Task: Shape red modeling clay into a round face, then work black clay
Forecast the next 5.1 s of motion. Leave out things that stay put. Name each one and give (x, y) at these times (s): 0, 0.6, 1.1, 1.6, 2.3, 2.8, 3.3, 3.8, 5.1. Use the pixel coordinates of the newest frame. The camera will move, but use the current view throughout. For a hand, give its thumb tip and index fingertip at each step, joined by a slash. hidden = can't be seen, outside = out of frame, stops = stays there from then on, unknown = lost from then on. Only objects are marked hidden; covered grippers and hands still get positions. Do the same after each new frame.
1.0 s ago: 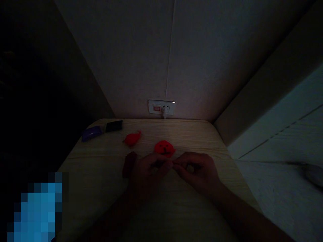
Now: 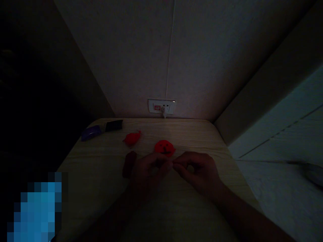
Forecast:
left hand: (169, 162)/(171, 164) (169, 161)/(170, 167) (167, 160)/(169, 169) (161, 154)/(166, 168) (169, 163)/(173, 160) (168, 162)/(171, 159) stops

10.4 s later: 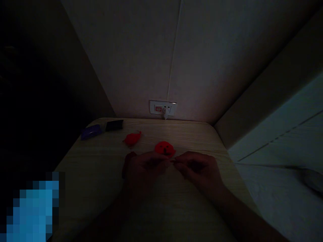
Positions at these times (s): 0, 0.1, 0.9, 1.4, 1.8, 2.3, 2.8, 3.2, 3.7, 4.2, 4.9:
thin dark clay strip: (173, 161) (173, 160) (171, 154) (170, 154) (170, 155) (169, 155) (170, 160) (170, 160) (170, 160) (169, 159) (170, 157)
left hand: (168, 160)/(167, 160) (168, 160)/(167, 160) (155, 150)/(158, 149) (154, 150)/(156, 144) (159, 149)/(160, 143) (158, 149)/(159, 140) (158, 146)/(155, 143) (160, 147)/(159, 144) (161, 147)/(159, 144) (164, 148)/(163, 144) (174, 163)/(164, 144)
right hand: (175, 166)/(175, 163) (176, 164)/(176, 162) (176, 158)/(177, 157) (175, 155)/(173, 154) (173, 155)/(172, 155) (174, 157)/(173, 156) (177, 160)/(176, 162) stops

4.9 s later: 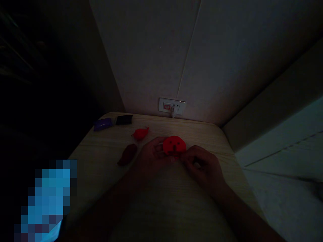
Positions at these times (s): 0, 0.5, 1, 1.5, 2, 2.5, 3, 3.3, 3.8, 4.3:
right hand: (183, 158)/(182, 161) (183, 158)/(183, 162) (183, 158)/(183, 161) (183, 158)/(183, 159) (183, 157)/(184, 158) (183, 157)/(184, 158) (180, 158)/(188, 152) (180, 158)/(183, 151) (182, 155)/(181, 155) (186, 152)/(185, 155)

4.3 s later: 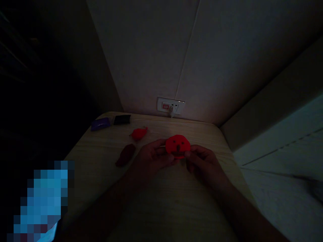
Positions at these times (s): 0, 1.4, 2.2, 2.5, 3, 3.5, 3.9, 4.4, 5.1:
left hand: (177, 157)/(175, 142) (177, 153)/(175, 144) (177, 155)/(170, 147) (174, 155)/(173, 150) (172, 153)/(170, 149) (173, 154)/(171, 150) (174, 155)/(173, 150) (175, 156)/(174, 152) (175, 155)/(162, 150)
right hand: (184, 152)/(183, 154) (182, 153)/(183, 156) (186, 150)/(184, 153) (185, 152)/(183, 155) (185, 156)/(187, 151) (185, 156)/(184, 155) (183, 158)/(183, 155) (184, 155)/(184, 152) (187, 153)/(195, 141)

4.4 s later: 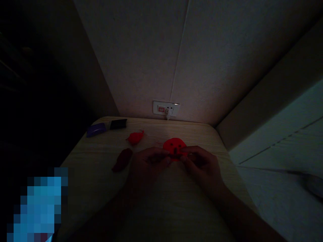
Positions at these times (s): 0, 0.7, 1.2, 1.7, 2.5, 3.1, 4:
round red clay face: (175, 149) (176, 149) (173, 146) (175, 150) (172, 152) (197, 133) (212, 139)
thin dark clay strip: (175, 157) (176, 157) (174, 154) (176, 158) (173, 159) (197, 137) (213, 144)
clear plastic wrapper: hidden hidden (163, 167) (163, 167) (163, 167) (163, 167) (198, 155)
left hand: (171, 159)/(171, 154) (171, 158)/(158, 153) (169, 156)/(166, 153) (170, 159)/(161, 157) (164, 147)/(166, 147) (154, 147)/(155, 145) (183, 165)/(187, 164)
right hand: (181, 158)/(180, 154) (182, 156)/(190, 143) (181, 158)/(182, 155) (183, 153)/(184, 148) (181, 151)/(181, 160) (204, 133)/(202, 139) (222, 140)/(219, 144)

